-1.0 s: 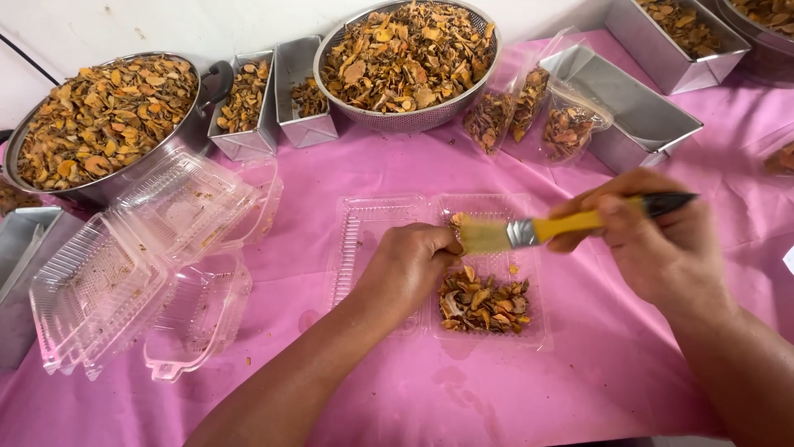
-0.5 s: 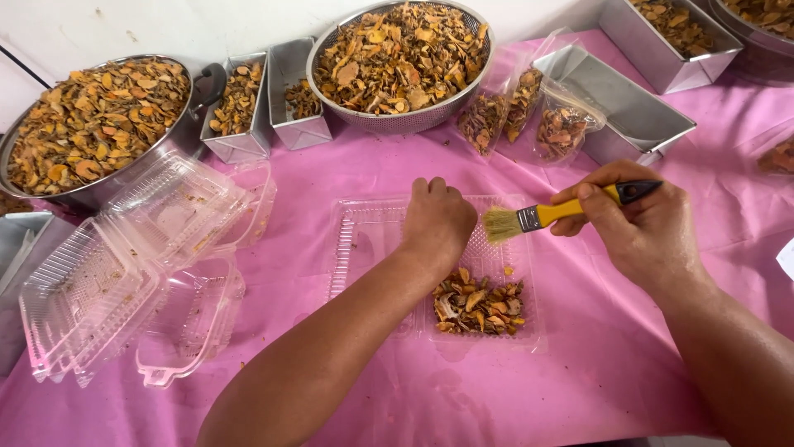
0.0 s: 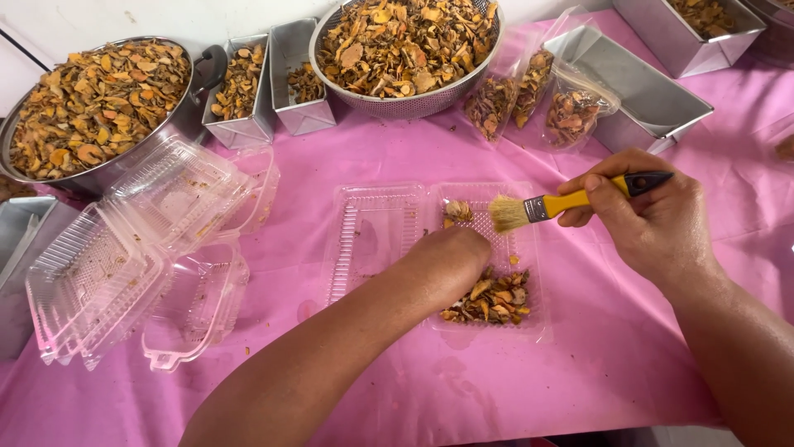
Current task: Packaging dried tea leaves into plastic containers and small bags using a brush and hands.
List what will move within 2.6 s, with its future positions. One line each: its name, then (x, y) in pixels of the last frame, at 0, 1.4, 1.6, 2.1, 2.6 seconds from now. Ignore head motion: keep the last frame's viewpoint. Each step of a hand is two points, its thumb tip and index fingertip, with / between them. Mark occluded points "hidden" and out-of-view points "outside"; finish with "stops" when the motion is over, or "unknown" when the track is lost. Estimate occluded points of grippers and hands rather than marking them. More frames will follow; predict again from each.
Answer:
left hand: (444, 278)/(458, 284) (433, 223)/(441, 231) (445, 252)/(460, 253) (466, 308)/(483, 316) (474, 326)/(483, 335)
right hand: (590, 178)/(583, 189) (612, 169)/(611, 178) (610, 168)/(605, 178) (602, 180)/(596, 183) (599, 178)/(595, 185)

